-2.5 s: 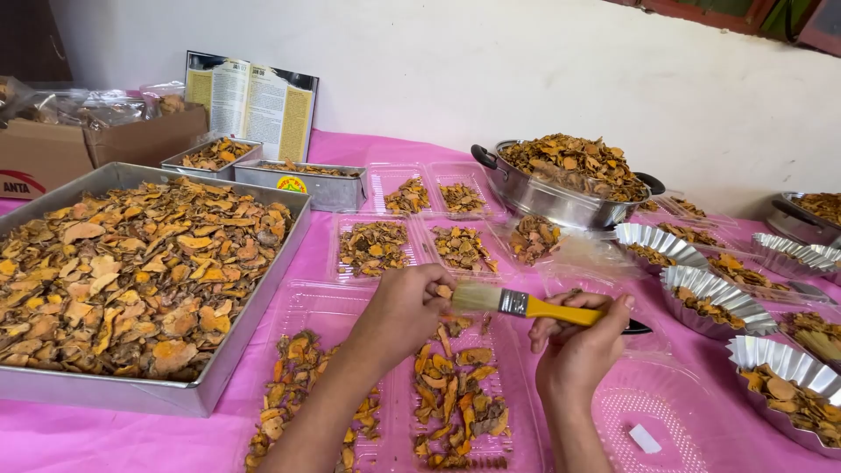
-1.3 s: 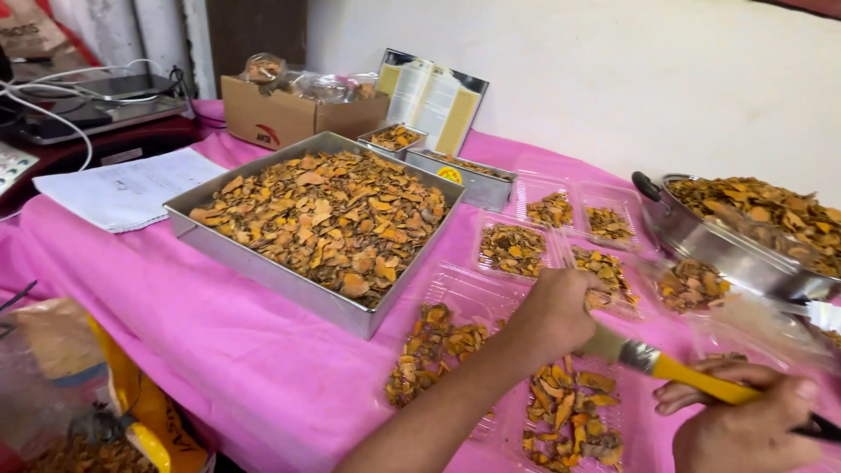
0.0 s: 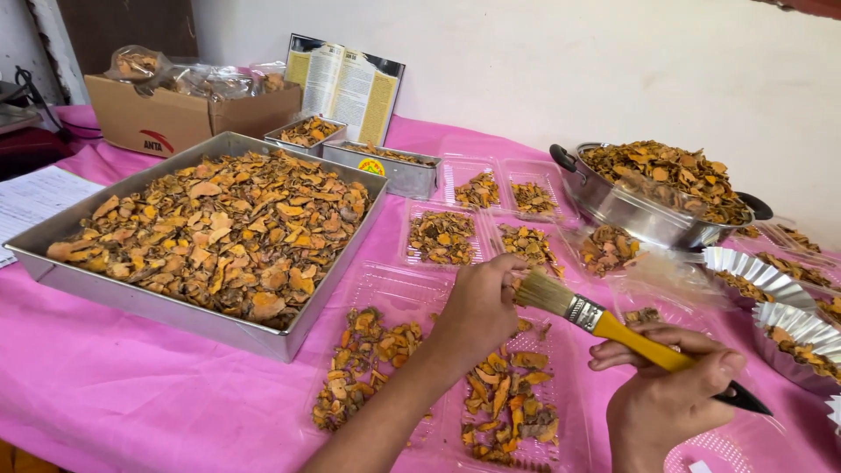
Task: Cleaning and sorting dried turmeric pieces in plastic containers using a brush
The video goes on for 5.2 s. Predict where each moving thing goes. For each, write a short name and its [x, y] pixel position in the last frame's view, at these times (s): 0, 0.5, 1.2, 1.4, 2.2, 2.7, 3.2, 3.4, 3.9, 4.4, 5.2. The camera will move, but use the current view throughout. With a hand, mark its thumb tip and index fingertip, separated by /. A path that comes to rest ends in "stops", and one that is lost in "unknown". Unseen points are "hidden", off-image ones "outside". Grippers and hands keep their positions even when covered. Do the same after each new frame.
yellow-handled paintbrush: [623, 335] [640, 331] [643, 335] [635, 340] [593, 341] [581, 339] [612, 334] [619, 333] [617, 337] [619, 340] [611, 346]
dried turmeric piece: [516, 279] [523, 283] [525, 281] [518, 293] [511, 266] [778, 464] [532, 338] [511, 333] hidden hidden hidden
dried turmeric piece: hidden hidden hidden hidden hidden hidden hidden hidden hidden [460, 312] [496, 319]
left hand: [501, 298]/[533, 268] [500, 304]/[535, 277] [523, 295]/[543, 272] [520, 303]/[542, 272] [520, 291]/[531, 255] outside [555, 369]/[551, 344] [516, 353]/[517, 341] [401, 363]/[405, 334] [452, 327]/[453, 324] [495, 315]/[504, 316]
right hand: [734, 357]/[653, 341] [754, 350]/[670, 336] [758, 356]/[675, 343] [753, 351]/[667, 345] [667, 324]/[605, 334] [641, 312]/[587, 338] [692, 323]/[627, 331] [704, 327]/[634, 334] [701, 327]/[632, 334] [715, 334]/[644, 336] [701, 331]/[631, 342]

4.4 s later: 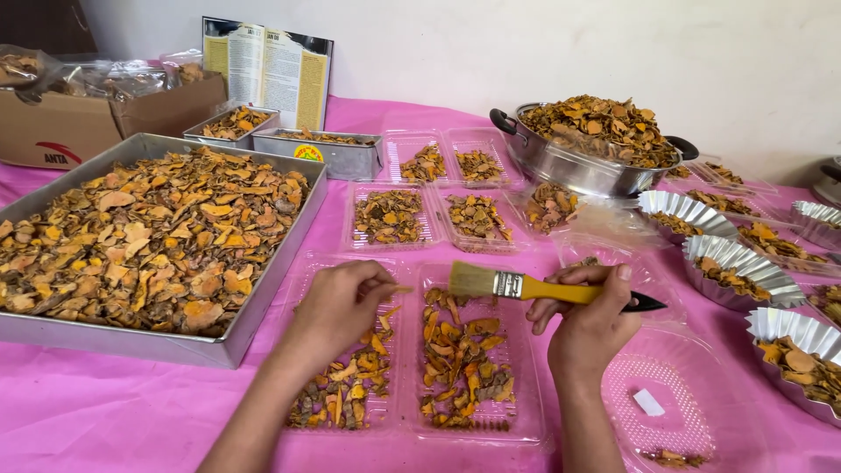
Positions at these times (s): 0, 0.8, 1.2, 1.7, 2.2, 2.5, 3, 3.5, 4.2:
yellow-handled paintbrush: [548, 290] [538, 298] [536, 307] [547, 317] [556, 309] [576, 297] [564, 299] [558, 302] [531, 309]
dried turmeric piece: [401, 288] [435, 288] [435, 290] [468, 303] [469, 301] hidden hidden hidden hidden
dried turmeric piece: hidden hidden hidden hidden hidden hidden hidden [354, 294] [431, 289]
left hand: [394, 303]/[397, 300] [433, 285]/[442, 284] [434, 290]/[442, 280] [460, 298]/[471, 289] [459, 291]/[467, 278] [436, 290]/[448, 267] [337, 330]/[344, 327] [338, 299]/[344, 309] [419, 307]/[430, 301]
right hand: [629, 271]/[570, 284] [612, 271]/[555, 291] [607, 277]/[554, 298] [612, 263]/[568, 298] [618, 264]/[579, 291] [649, 274]/[605, 292] [635, 277]/[590, 292] [629, 276]/[581, 294] [604, 268]/[548, 294]

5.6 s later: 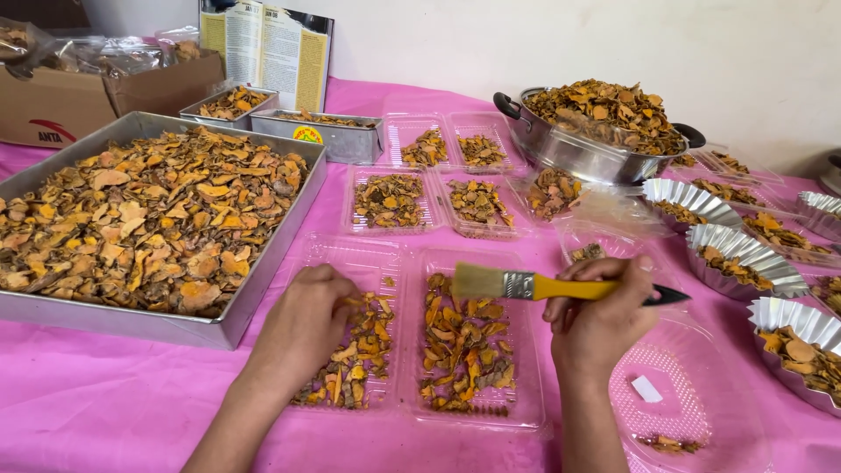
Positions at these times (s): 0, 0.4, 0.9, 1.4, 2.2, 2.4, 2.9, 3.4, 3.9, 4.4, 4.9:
yellow-handled paintbrush: [560, 288] [506, 296] [523, 294] [538, 285] [553, 284] [566, 282] [571, 280] [534, 292] [511, 307] [499, 323] [519, 315]
dried turmeric piece: [352, 301] [405, 281] [422, 278] [431, 299] [435, 277] hidden hidden hidden hidden hidden hidden
dried turmeric piece: hidden hidden hidden hidden hidden hidden hidden [386, 316] [396, 314] [390, 305] [417, 328]
left hand: [351, 314]/[358, 308] [399, 300]/[406, 270] [412, 302]/[418, 268] [418, 305]/[429, 291] [434, 279]/[434, 264] [426, 276]/[424, 236] [356, 357]/[366, 336] [377, 319]/[386, 305] [395, 317]/[398, 304] [383, 311]/[387, 296] [403, 332]/[414, 326]
right hand: [651, 258]/[588, 279] [568, 253]/[524, 284] [592, 258]/[539, 282] [605, 238]/[560, 272] [654, 253]/[582, 273] [669, 257]/[597, 275] [662, 257]/[599, 276] [606, 243]/[551, 277] [588, 272]/[523, 297] [560, 277]/[512, 313] [573, 250]/[537, 289]

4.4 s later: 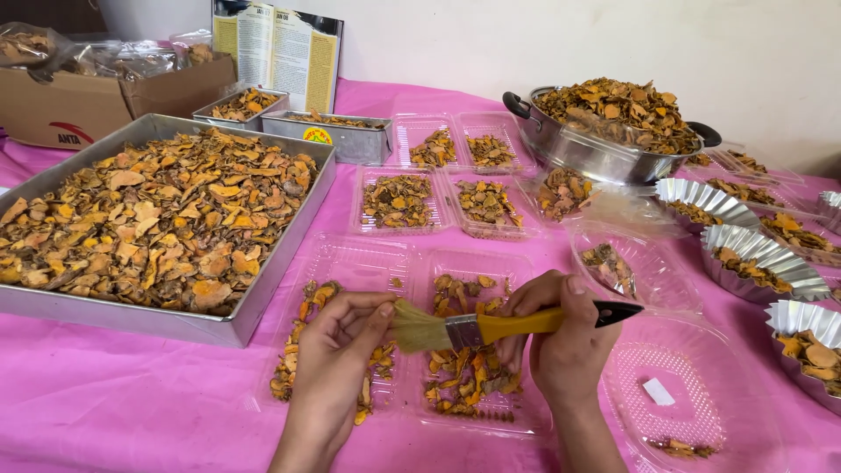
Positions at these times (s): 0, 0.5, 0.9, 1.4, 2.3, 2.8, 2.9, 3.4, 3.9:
yellow-handled paintbrush: [506, 326] [527, 318] [536, 312] [590, 293] [571, 297] [532, 308] [542, 299] [555, 291] [551, 322]
dried turmeric piece: [397, 306] [424, 329] [431, 342] hidden hidden hidden hidden hidden hidden
left hand: [390, 312]/[393, 297] [410, 334]/[420, 328] [422, 337]/[431, 330] [456, 305]/[480, 286] [347, 328]/[357, 322] [417, 311]/[420, 303] [425, 315]/[424, 305] [418, 323]/[425, 315] [422, 315]/[427, 307]
right hand: [569, 279]/[519, 315] [582, 252]/[545, 292] [594, 255]/[555, 294] [666, 276]/[623, 290] [652, 278]/[598, 297] [611, 270]/[550, 296] [620, 268]/[561, 293] [634, 257]/[578, 284] [615, 263]/[573, 302]

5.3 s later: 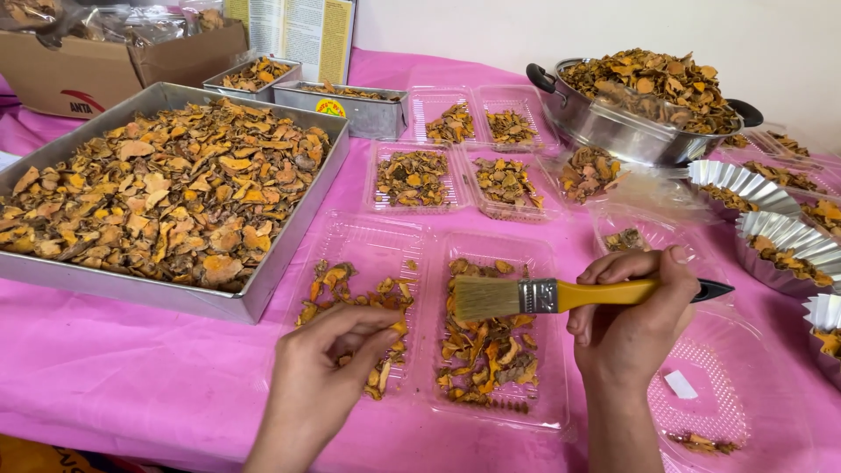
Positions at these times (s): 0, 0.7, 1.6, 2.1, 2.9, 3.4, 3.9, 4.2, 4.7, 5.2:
yellow-handled paintbrush: [581, 294] [571, 318] [578, 303] [572, 303] [582, 299] [575, 307] [596, 288] [604, 289] [626, 276] [614, 279]
dried turmeric piece: [398, 327] [451, 298] hidden hidden hidden hidden hidden hidden hidden hidden
dried turmeric piece: hidden hidden [355, 350] [362, 331] [452, 287] [453, 287] [448, 285] [461, 271] hidden hidden
left hand: [397, 336]/[401, 319] [448, 305]/[445, 285] [357, 369]/[348, 347] [365, 342]/[362, 323] [455, 301]/[451, 282] [456, 303]/[456, 287] [445, 310]/[449, 280] [461, 298]/[465, 271] [344, 283]/[360, 272] [342, 272]/[337, 266]
right hand: [672, 254]/[609, 285] [654, 247]/[596, 298] [661, 241]/[601, 283] [651, 241]/[594, 285] [676, 257]/[601, 288] [654, 263]/[585, 296] [688, 243]/[621, 274] [707, 252]/[633, 282] [741, 264]/[657, 281] [723, 259]/[642, 279]

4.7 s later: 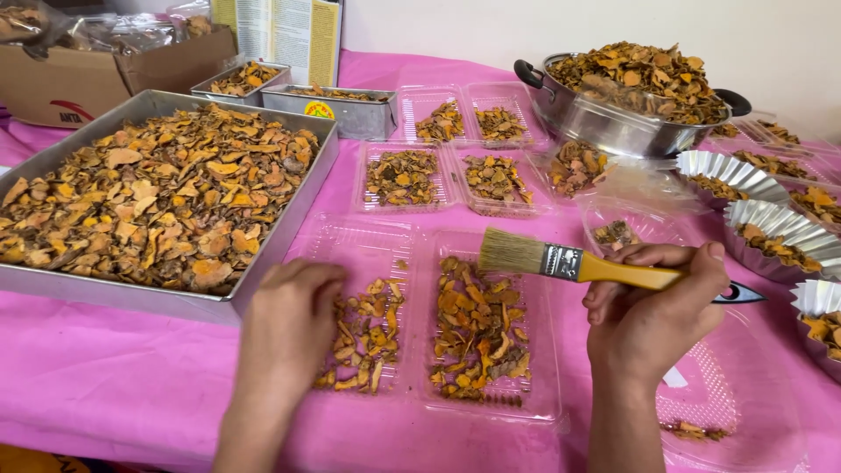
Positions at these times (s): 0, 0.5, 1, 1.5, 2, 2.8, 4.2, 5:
yellow-handled paintbrush: [605, 269] [593, 272] [568, 289] [585, 289] [578, 288] [616, 277] [605, 280] [606, 283]
dried turmeric piece: hidden [337, 272] [445, 275] [457, 261] [454, 267] [482, 249] hidden hidden
left hand: [331, 284]/[347, 273] [330, 274]/[326, 268] [440, 296]/[443, 265] [444, 286]/[448, 259] [454, 288]/[453, 261] [475, 263]/[474, 245] [296, 316]/[302, 308] [292, 348]/[295, 347]
right hand: [714, 254]/[634, 273] [697, 249]/[619, 272] [663, 242]/[586, 277] [686, 245]/[606, 280] [673, 247]/[593, 277] [727, 262]/[636, 273] [703, 273]/[625, 278] [709, 274]/[628, 280]

